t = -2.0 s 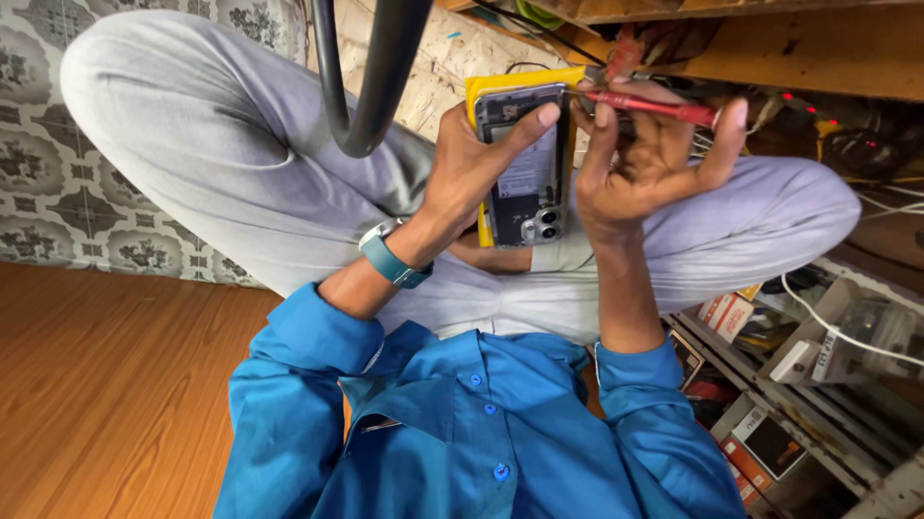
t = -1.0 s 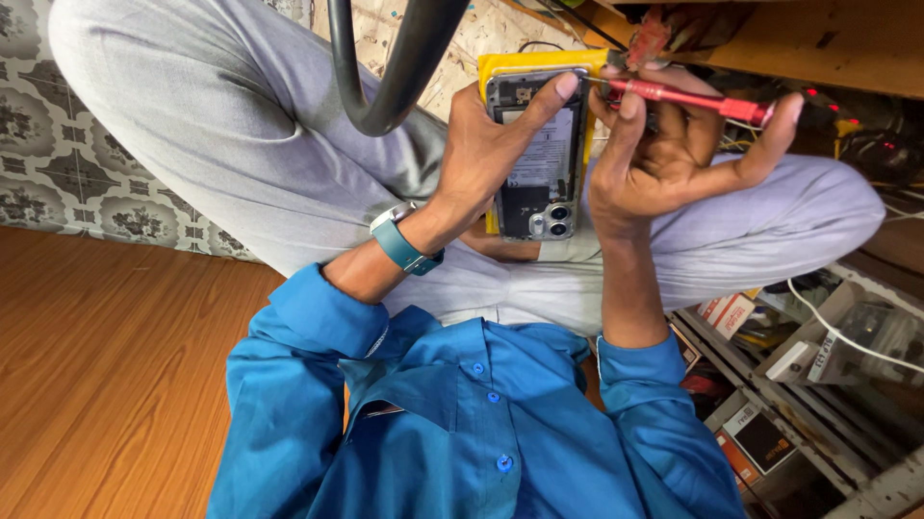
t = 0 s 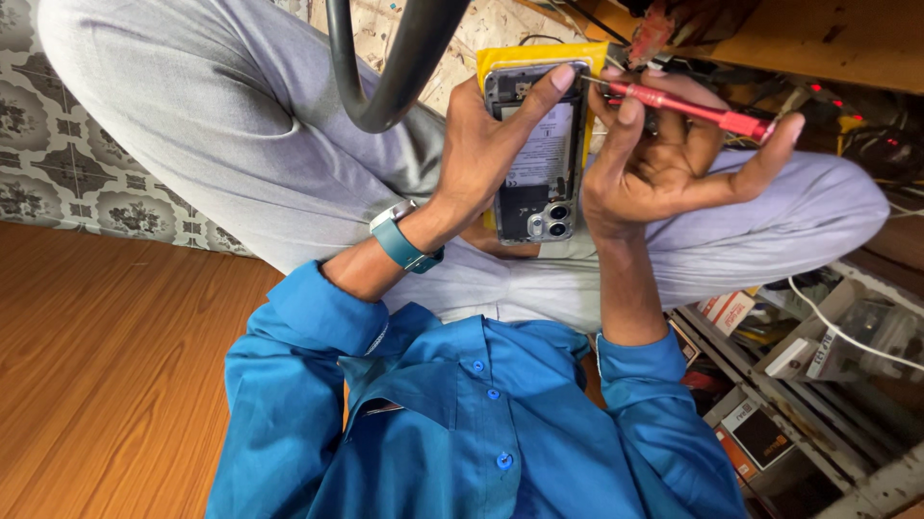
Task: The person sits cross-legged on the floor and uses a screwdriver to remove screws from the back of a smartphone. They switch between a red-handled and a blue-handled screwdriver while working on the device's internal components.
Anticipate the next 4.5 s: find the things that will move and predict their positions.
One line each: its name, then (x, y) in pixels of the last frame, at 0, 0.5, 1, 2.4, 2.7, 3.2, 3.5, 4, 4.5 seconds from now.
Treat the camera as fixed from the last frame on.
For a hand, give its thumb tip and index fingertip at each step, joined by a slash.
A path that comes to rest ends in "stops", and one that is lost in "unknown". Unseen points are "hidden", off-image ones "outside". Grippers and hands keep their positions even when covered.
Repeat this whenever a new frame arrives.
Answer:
red-handled screwdriver: (679, 104) (665, 106) (693, 90) (663, 76) (661, 75) (657, 74) (655, 72) (651, 71) (642, 63)
left hand: (563, 80)/(564, 71) (556, 82)/(557, 66) (557, 83)/(557, 67) (562, 106)/(549, 68) (560, 105)/(545, 68) stops
right hand: (638, 103)/(796, 135) (622, 100)/(771, 134) (648, 88)/(812, 118) (622, 74)/(771, 94) (625, 72)/(770, 95) (615, 71)/(755, 88) (619, 72)/(758, 85) (615, 70)/(755, 82) (604, 70)/(718, 73)

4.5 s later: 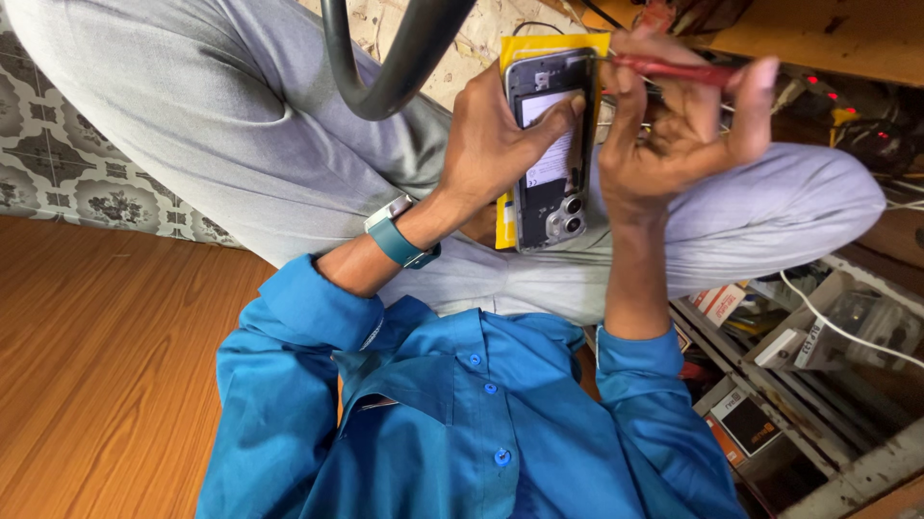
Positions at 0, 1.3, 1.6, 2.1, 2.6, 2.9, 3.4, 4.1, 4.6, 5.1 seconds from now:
opened smartphone with yellow backing: (550, 148) (554, 168) (555, 168) (566, 166) (563, 156) (583, 156) (573, 153) (558, 131) stops
red-handled screwdriver: (673, 69) (692, 48) (691, 60) (702, 75) (903, 107) outside outside (781, 73) (738, 78) (735, 76)
left hand: (573, 107)/(559, 68) (588, 126)/(584, 103) (589, 124)/(584, 98) (602, 124)/(596, 89) (594, 116)/(588, 83) (609, 103)/(609, 74) (609, 103)/(609, 79) (590, 92)/(584, 61) stops
right hand: (628, 74)/(757, 85) (628, 63)/(778, 12) (634, 70)/(783, 28) (653, 79)/(799, 66) (842, 75)/outside outside outside (728, 66)/(923, 83) (666, 70)/(841, 104) (662, 68)/(841, 96)

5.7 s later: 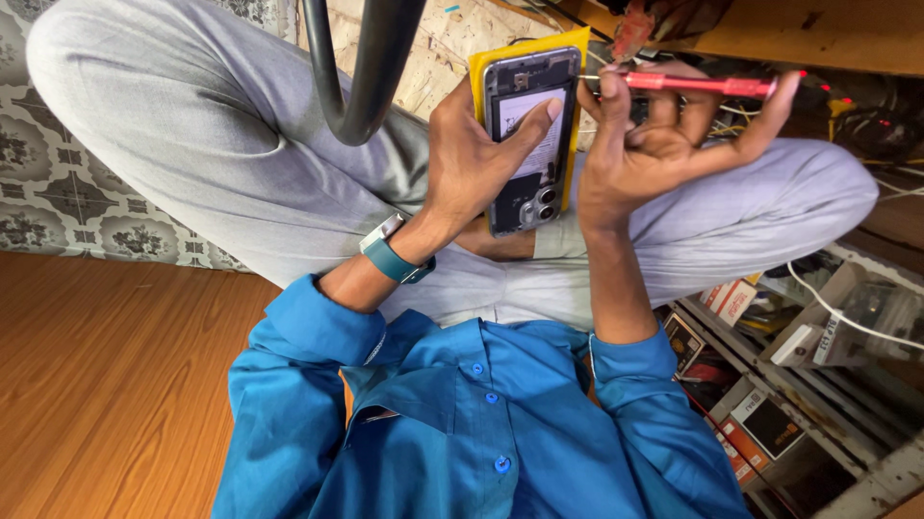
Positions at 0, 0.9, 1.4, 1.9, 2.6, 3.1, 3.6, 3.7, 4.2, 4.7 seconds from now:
opened smartphone with yellow backing: (528, 138) (518, 159) (515, 164) (514, 169) (521, 165) (529, 149) (532, 150) (532, 152) (526, 152) (520, 165)
red-handled screwdriver: (683, 84) (648, 75) (611, 76) (601, 79) (605, 79) (696, 68) (675, 80) (674, 83) (635, 109) (593, 108)
left hand: (552, 108)/(538, 73) (538, 118)/(531, 96) (534, 116)/(529, 97) (535, 125)/(531, 103) (545, 120)/(539, 97) (552, 109)/(541, 84) (557, 108)/(546, 83) (557, 110)/(546, 85) (548, 115)/(540, 91) (540, 121)/(533, 93)
right hand: (619, 77)/(777, 104) (604, 83)/(738, 79) (576, 89)/(670, 66) (570, 91)/(637, 51) (577, 88)/(653, 52) (664, 70)/(818, 67) (634, 79)/(775, 87) (633, 83)/(772, 91) (605, 90)/(705, 104) (579, 91)/(639, 81)

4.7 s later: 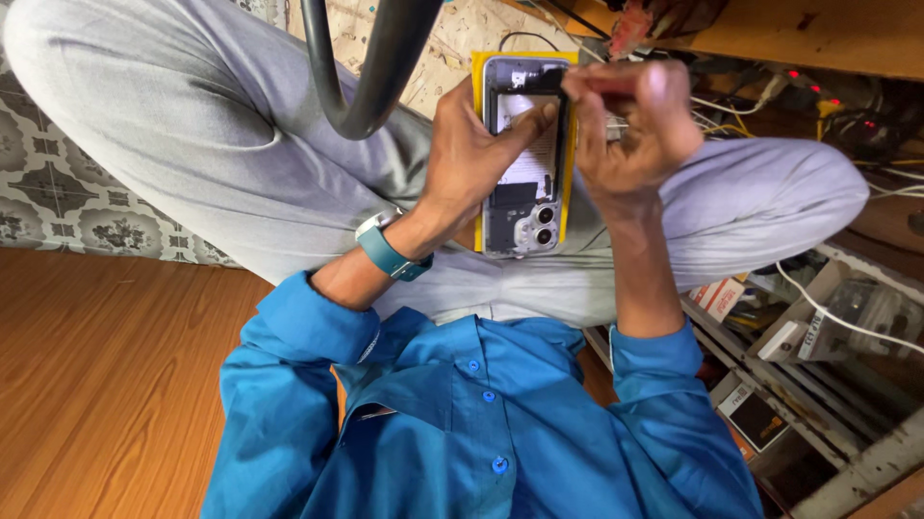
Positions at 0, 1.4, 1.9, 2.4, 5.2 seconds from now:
opened smartphone with yellow backing: (524, 156) (528, 161) (523, 155) (520, 155) (561, 189)
red-handled screwdriver: (608, 94) (612, 104) (613, 61) (605, 78) hidden
left hand: (547, 109)/(540, 80) (552, 116)/(542, 89) (550, 111)/(544, 91) (544, 112)/(536, 94) (592, 147)/(588, 122)
right hand: (590, 77)/(661, 65) (612, 88)/(652, 78) (605, 74)/(670, 23) (581, 82)/(664, 43) unknown

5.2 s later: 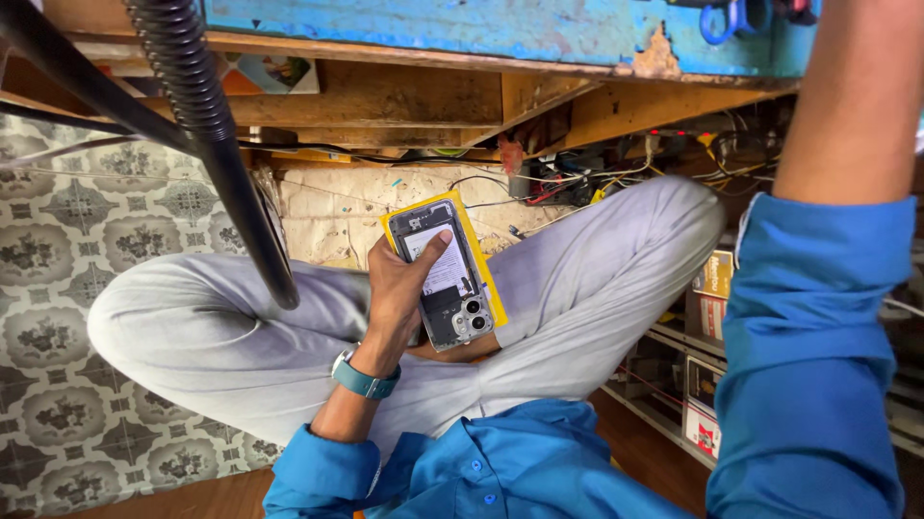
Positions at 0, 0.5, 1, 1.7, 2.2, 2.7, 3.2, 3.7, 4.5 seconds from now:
opened smartphone with yellow backing: (443, 274) (446, 280) (449, 278) (444, 277) (444, 275) (441, 272) (436, 269) (429, 250) (428, 264)
blue-handled screwdriver: hidden hidden hidden hidden hidden hidden hidden (516, 177) (447, 200)
left hand: (447, 236)/(441, 221) (450, 242)/(445, 228) (454, 240)/(450, 227) (452, 240)/(448, 227) (449, 238)/(445, 224) (445, 235)/(442, 222) (435, 239)/(429, 220) (429, 222)/(422, 206) (431, 236)/(414, 213)

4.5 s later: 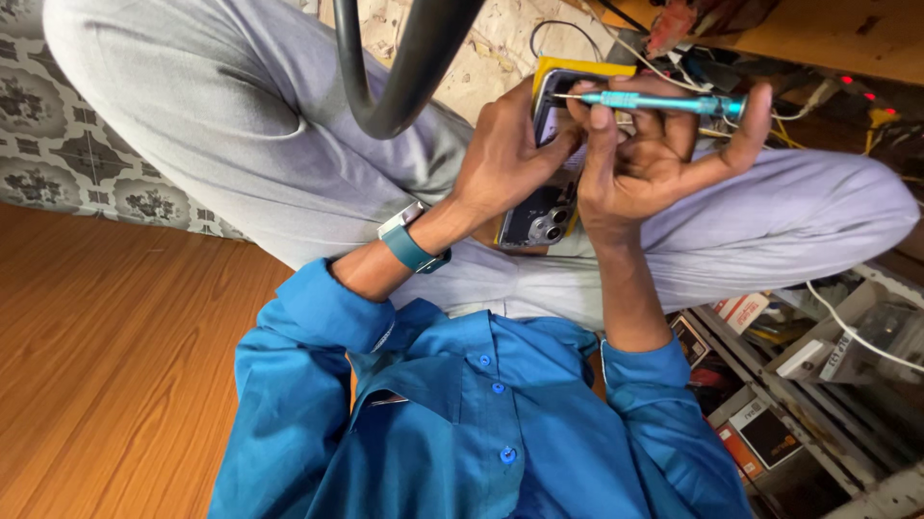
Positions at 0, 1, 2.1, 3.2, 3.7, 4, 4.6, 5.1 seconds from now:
opened smartphone with yellow backing: (550, 161) (547, 165) (543, 173) (543, 174) (542, 174) (541, 184) (551, 202) (550, 200)
blue-handled screwdriver: (653, 102) (647, 102) (642, 115) (639, 114) (631, 120) (589, 115) (571, 103) (574, 98)
left hand: (574, 129)/(567, 85) (571, 137)/(553, 104) (569, 147)/(552, 114) (568, 148)/(548, 121) (565, 141)/(550, 116) (566, 150)/(550, 112) (562, 163)/(563, 137) (567, 168)/(561, 149)
right hand: (604, 107)/(758, 115) (595, 107)/(749, 115) (592, 118)/(743, 129) (591, 118)/(737, 131) (587, 120)/(727, 132) (566, 116)/(648, 102) (545, 110)/(605, 74) (551, 113)/(618, 73)

